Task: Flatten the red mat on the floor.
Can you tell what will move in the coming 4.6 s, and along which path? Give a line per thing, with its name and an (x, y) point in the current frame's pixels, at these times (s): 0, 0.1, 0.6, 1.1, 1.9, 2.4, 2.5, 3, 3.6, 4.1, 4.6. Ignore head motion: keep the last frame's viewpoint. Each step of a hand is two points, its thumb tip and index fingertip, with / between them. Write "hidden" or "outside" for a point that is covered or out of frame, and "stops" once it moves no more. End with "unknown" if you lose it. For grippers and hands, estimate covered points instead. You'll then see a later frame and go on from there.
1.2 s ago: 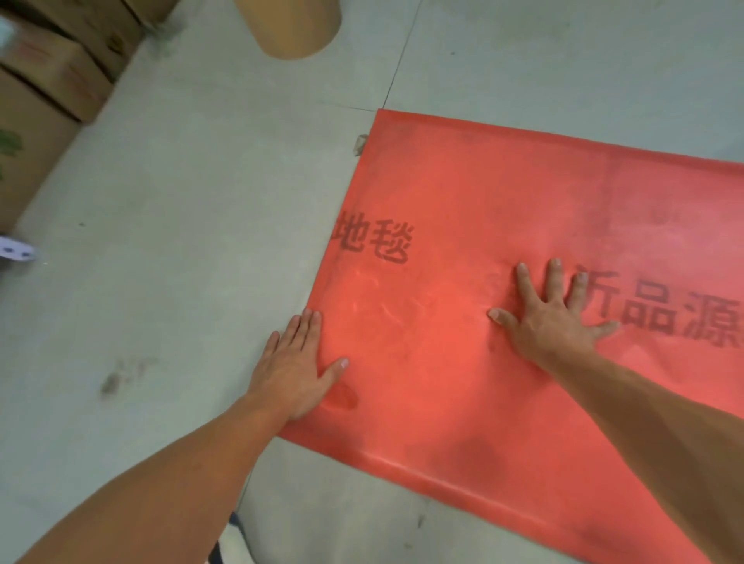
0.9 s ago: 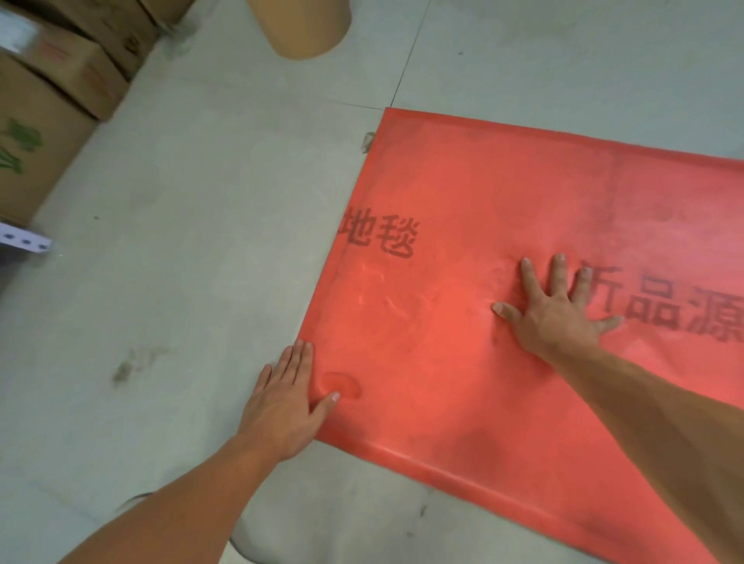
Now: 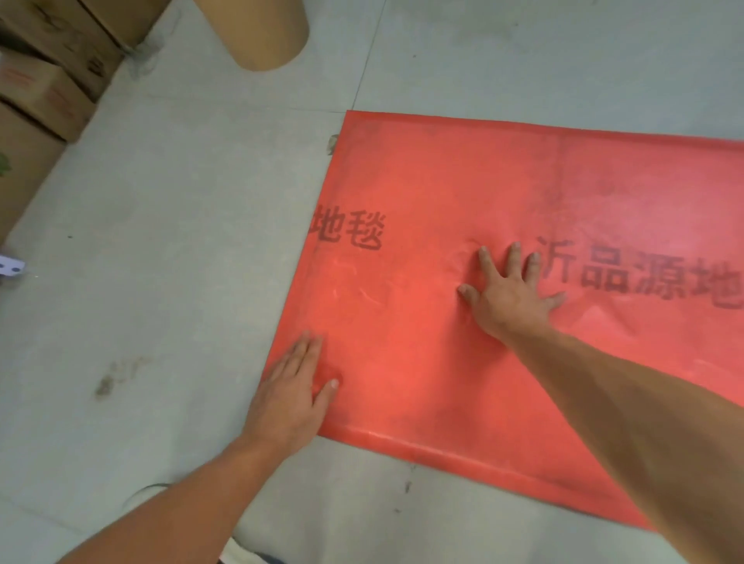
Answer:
left hand: (334, 378)/(317, 332) (371, 371)/(363, 318) (370, 398)/(381, 315) (375, 401)/(382, 316) (364, 402)/(375, 320) (647, 501)/(703, 410) (651, 508)/(703, 419) stops
right hand: (461, 284)/(483, 247) (452, 298)/(468, 259) (398, 449)/(406, 366) (479, 468)/(487, 395) (682, 517)/(714, 444) (696, 525)/(723, 444) (698, 523)/(743, 445) outside outside outside outside

